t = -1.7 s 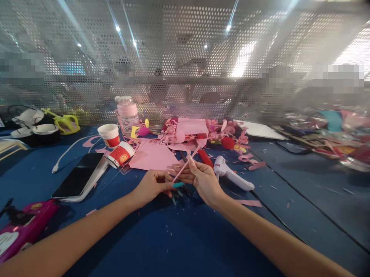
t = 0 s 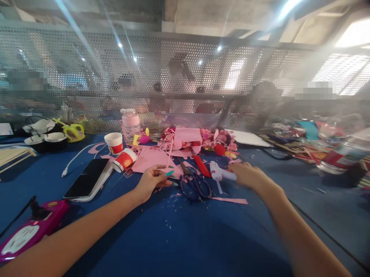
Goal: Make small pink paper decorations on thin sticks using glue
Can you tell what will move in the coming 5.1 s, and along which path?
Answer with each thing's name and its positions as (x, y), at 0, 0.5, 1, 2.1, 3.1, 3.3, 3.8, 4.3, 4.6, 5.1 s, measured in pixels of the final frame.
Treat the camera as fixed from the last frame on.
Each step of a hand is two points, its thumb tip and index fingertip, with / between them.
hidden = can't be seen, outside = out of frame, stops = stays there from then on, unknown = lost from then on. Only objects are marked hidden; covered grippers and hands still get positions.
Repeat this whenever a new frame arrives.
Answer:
thin pink paper-wrapped stick: (170, 152) (156, 174) (170, 225) (160, 167) (157, 164) (157, 165) (158, 166) (157, 166) (158, 165) (165, 167)
blue-handled scissors: (193, 183) (193, 183) (193, 183) (189, 176) (191, 157) (200, 159) (204, 162) (215, 164) (206, 165) (201, 168)
left hand: (170, 173)/(167, 168) (169, 175)/(170, 172) (176, 189)/(179, 187) (162, 167)/(163, 164) (159, 163)/(161, 161) (160, 163)/(162, 162) (160, 163)/(161, 161) (161, 163)/(160, 161) (161, 165)/(164, 161) (166, 169)/(170, 167)
right hand: (240, 175)/(231, 174) (199, 163)/(197, 160) (174, 177)/(178, 182) (192, 185)/(195, 176) (193, 167)/(199, 159) (197, 164)/(194, 165) (197, 163)/(194, 162) (208, 153)/(206, 168) (198, 163)/(201, 168) (194, 167)/(202, 169)

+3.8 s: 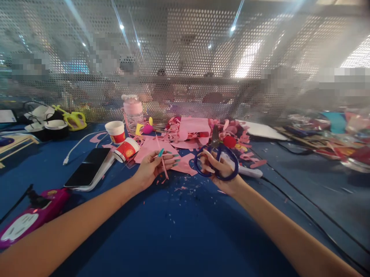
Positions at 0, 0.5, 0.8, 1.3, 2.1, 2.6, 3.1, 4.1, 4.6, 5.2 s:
thin pink paper-wrapped stick: (162, 158) (162, 157) (163, 157) (170, 159) (172, 161) (176, 165) (173, 170) (178, 171) (177, 171) (176, 168)
blue-handled scissors: (216, 155) (229, 158) (217, 158) (210, 161) (207, 166) (207, 170) (208, 172) (208, 177) (208, 173) (209, 168)
left hand: (164, 155)/(165, 153) (165, 155)/(164, 152) (166, 157)/(168, 153) (171, 162)/(175, 159) (173, 164)/(177, 160) (176, 169)/(181, 168) (176, 174)/(174, 181) (179, 179)/(180, 185) (178, 175)/(181, 180) (175, 172)/(175, 179)
right hand: (207, 156)/(203, 154) (222, 145)/(217, 162) (208, 156)/(211, 162) (203, 160)/(211, 162) (199, 166)/(208, 167) (198, 168)/(207, 172) (194, 171)/(207, 178) (196, 173)/(203, 175) (197, 170)/(205, 181) (191, 169)/(209, 179)

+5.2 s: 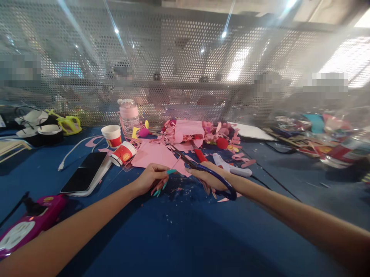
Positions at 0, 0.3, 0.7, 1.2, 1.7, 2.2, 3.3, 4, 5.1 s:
thin pink paper-wrapped stick: (171, 169) (162, 175) (166, 172) (166, 169) (165, 166) (165, 165) (168, 174) (168, 173) (169, 170)
blue-handled scissors: (202, 168) (203, 171) (202, 163) (208, 159) (210, 170) (209, 165) (198, 173) stops
left hand: (170, 174)/(170, 179) (171, 171)/(176, 171) (171, 168)/(170, 173) (169, 170)/(171, 174) (169, 169)/(171, 168) (169, 170)/(170, 169) (171, 176)/(172, 172) (173, 176)/(173, 175) (171, 174)/(173, 169)
right hand: (185, 170)/(202, 179) (186, 163)/(196, 171) (188, 153)/(195, 171) (195, 161)/(197, 165) (192, 174)/(196, 170) (197, 164)/(197, 162) (191, 172)/(200, 170) (189, 174)/(198, 170) (195, 174)/(198, 175)

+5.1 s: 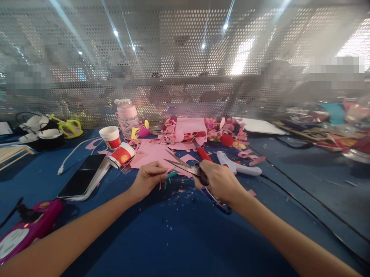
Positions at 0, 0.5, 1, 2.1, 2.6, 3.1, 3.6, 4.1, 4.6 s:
thin pink paper-wrapped stick: (168, 172) (170, 169) (170, 171) (166, 169) (165, 168) (159, 164) (162, 165) (181, 204) (192, 193)
blue-handled scissors: (201, 176) (203, 175) (204, 179) hidden (209, 164) (211, 163) (195, 165) (197, 162) (197, 162)
left hand: (170, 176)/(172, 171) (172, 174)/(173, 172) (173, 177)/(175, 173) (169, 171)/(169, 179) (169, 169)/(170, 175) (160, 160)/(161, 158) (163, 163)/(161, 162) (178, 198)/(185, 192) (178, 196)/(191, 186)

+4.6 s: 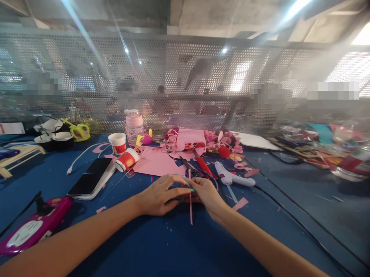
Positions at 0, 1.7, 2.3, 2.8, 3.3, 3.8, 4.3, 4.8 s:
thin pink paper-wrapped stick: (191, 197) (195, 192) (198, 207) stops
red and white paper cup: (127, 160) (127, 160) (127, 160) (127, 160) (127, 160) (133, 172) stops
left hand: (178, 199)/(191, 190) (135, 159)/(136, 149) unknown
right hand: (184, 177)/(185, 184) (187, 175)/(187, 182) (182, 183)/(188, 194) (182, 189)/(186, 198) stops

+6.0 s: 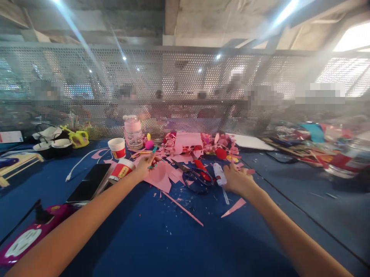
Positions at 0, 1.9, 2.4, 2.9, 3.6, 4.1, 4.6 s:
white hot glue gun: (220, 175) hidden (213, 176) (209, 182) (202, 181) stops
small pink paper piece: (155, 158) (170, 167) (171, 168) (173, 171) stops
left hand: (157, 149)/(158, 159) (173, 169)/(173, 163) (177, 171)/(174, 167) (177, 174)/(172, 169) (180, 178)/(172, 172) stops

